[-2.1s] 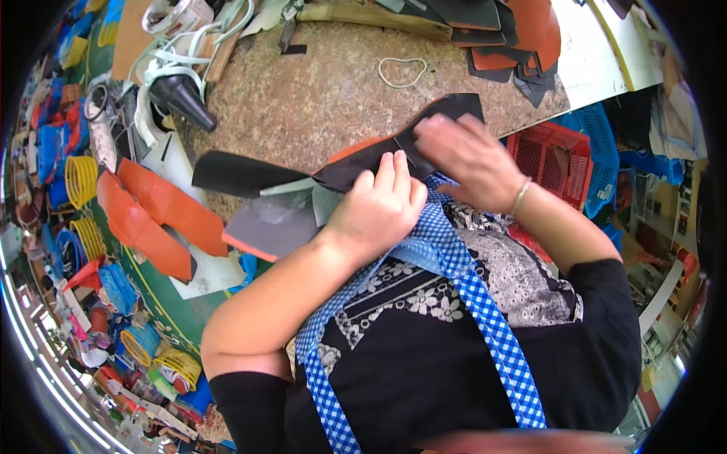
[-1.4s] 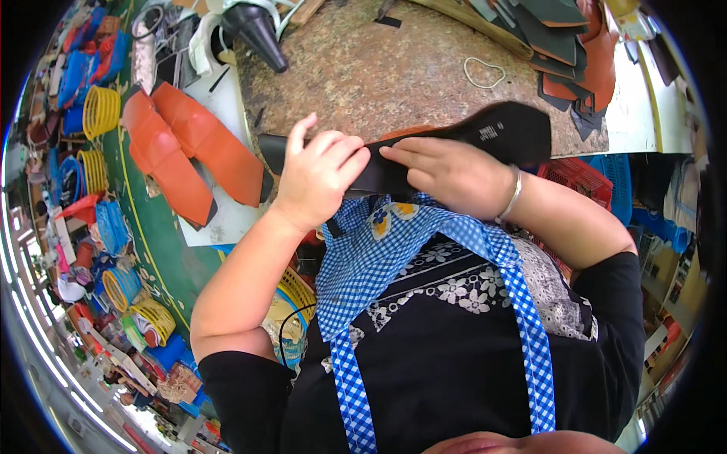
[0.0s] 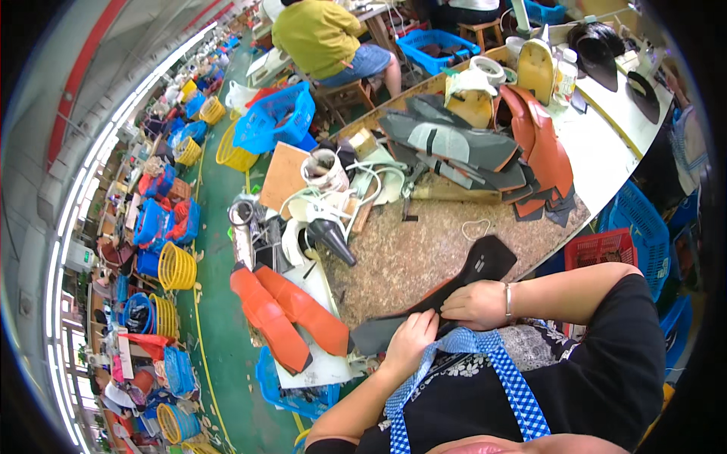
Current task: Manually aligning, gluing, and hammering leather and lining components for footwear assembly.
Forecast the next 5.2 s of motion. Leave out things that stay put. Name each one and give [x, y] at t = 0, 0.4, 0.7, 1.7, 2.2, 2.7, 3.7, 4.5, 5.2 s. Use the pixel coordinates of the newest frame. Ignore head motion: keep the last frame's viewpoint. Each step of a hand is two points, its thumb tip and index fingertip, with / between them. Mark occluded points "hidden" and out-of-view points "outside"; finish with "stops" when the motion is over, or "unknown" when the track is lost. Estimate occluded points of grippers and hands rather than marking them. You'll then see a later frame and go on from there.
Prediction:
orange leather shoe upper with black lining: [432, 304] [431, 299] [430, 301] [264, 312] [268, 316] stops
orange leather shoe upper with grey backing: [445, 143] [445, 143] [445, 143] [445, 143] [434, 180] [470, 195] [442, 311] [448, 305] [440, 307]
black lining piece: hidden hidden hidden hidden [394, 184] [437, 231] [434, 270] stops
pale green foam strip: hidden hidden hidden hidden hidden hidden [451, 289] [443, 288] [430, 294]
left hand: [427, 336]/[434, 315] [438, 331]/[443, 313] [442, 329]/[437, 314] [268, 315]/[247, 311] [303, 270]/[287, 262] [447, 171]/[451, 167] [427, 319]/[427, 313] [430, 298]/[418, 301] [394, 314]/[376, 315]
right hand: [461, 325]/[445, 316] [455, 318]/[447, 308] [452, 317]/[448, 309] [415, 187]/[412, 167] [464, 169]/[444, 159] [489, 197]/[475, 182] [454, 288]/[453, 288] [455, 283]/[455, 273] [462, 284]/[450, 261]

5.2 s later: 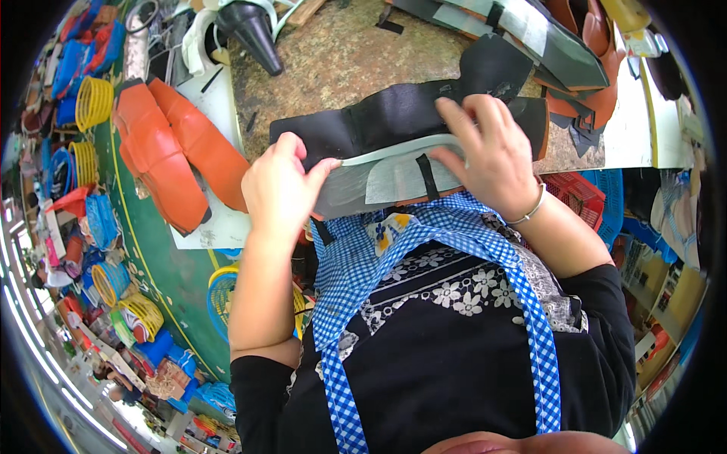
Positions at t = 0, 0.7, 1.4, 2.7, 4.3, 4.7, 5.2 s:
orange leather shoe upper with grey backing: [403, 176] [416, 170] [441, 169] [436, 170] [412, 194] [378, 204] [365, 202]
black lining piece: [395, 113] [395, 113] [428, 107] [422, 104] [403, 165] [386, 174] [378, 171]
pale green foam strip: [392, 150] [411, 144] [450, 138] [438, 140] hidden hidden hidden
left hand: [330, 163]/[303, 160] [426, 199]/[432, 166] [453, 124]/[444, 87] [437, 103]/[420, 82] [347, 159]/[371, 147] [316, 175]/[350, 155] [290, 168]/[313, 149]
right hand: [443, 153]/[439, 115] [491, 134]/[500, 127] [502, 154]/[507, 133] [502, 163]/[495, 128] [459, 174]/[442, 158] [401, 212]/[398, 169] [393, 190]/[379, 174]

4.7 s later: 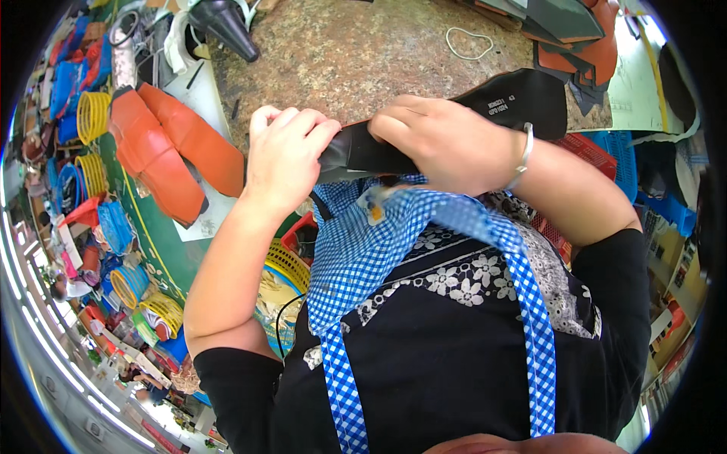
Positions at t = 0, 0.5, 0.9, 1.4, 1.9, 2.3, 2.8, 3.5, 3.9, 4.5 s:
orange leather shoe upper with grey backing: [369, 175] [356, 174] [387, 107] [390, 107] [399, 107] [391, 109] [391, 111] [397, 109] [239, 96] [128, 159]
black lining piece: [381, 145] [371, 143] [388, 131] [408, 124] [404, 130] [385, 138] [382, 134] [389, 129] hidden hidden
orange leather shoe upper with grey backing: [551, 18] [551, 18] [551, 18] [551, 18] [551, 18] [551, 18] [551, 18] [551, 18] [551, 18] outside
left hand: [305, 151]/[336, 128] [280, 147]/[300, 126] [288, 156]/[302, 135] [321, 193]/[328, 163] [413, 176]/[407, 146] [438, 164]/[437, 147] [447, 155]/[441, 134] [422, 174]/[429, 148] [248, 134]/[204, 106] [440, 33]/outside
right hand: [393, 181]/[385, 136] [384, 159]/[369, 144] [382, 171]/[351, 151] [382, 173]/[355, 150] [465, 157]/[439, 117] [466, 154]/[443, 109] [466, 144]/[440, 108] [450, 170]/[428, 141] [371, 94]/[378, 62] outside

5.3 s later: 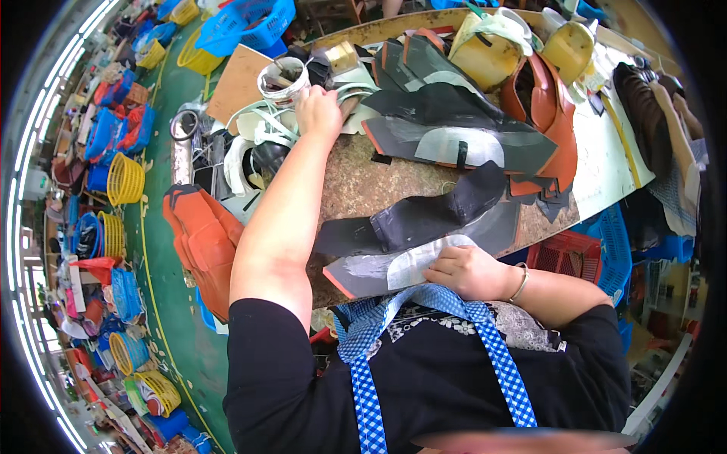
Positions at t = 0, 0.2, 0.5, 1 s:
pale green foam strip: [350, 93] [352, 86] [354, 89] [400, 157]
left hand: [334, 103]/[332, 98] [342, 94]/[341, 98] [345, 92]/[340, 89] [376, 179]/[369, 174]
right hand: [443, 283]/[433, 272] [437, 287]/[426, 276] [433, 275]/[429, 260] [425, 140]/[416, 144]

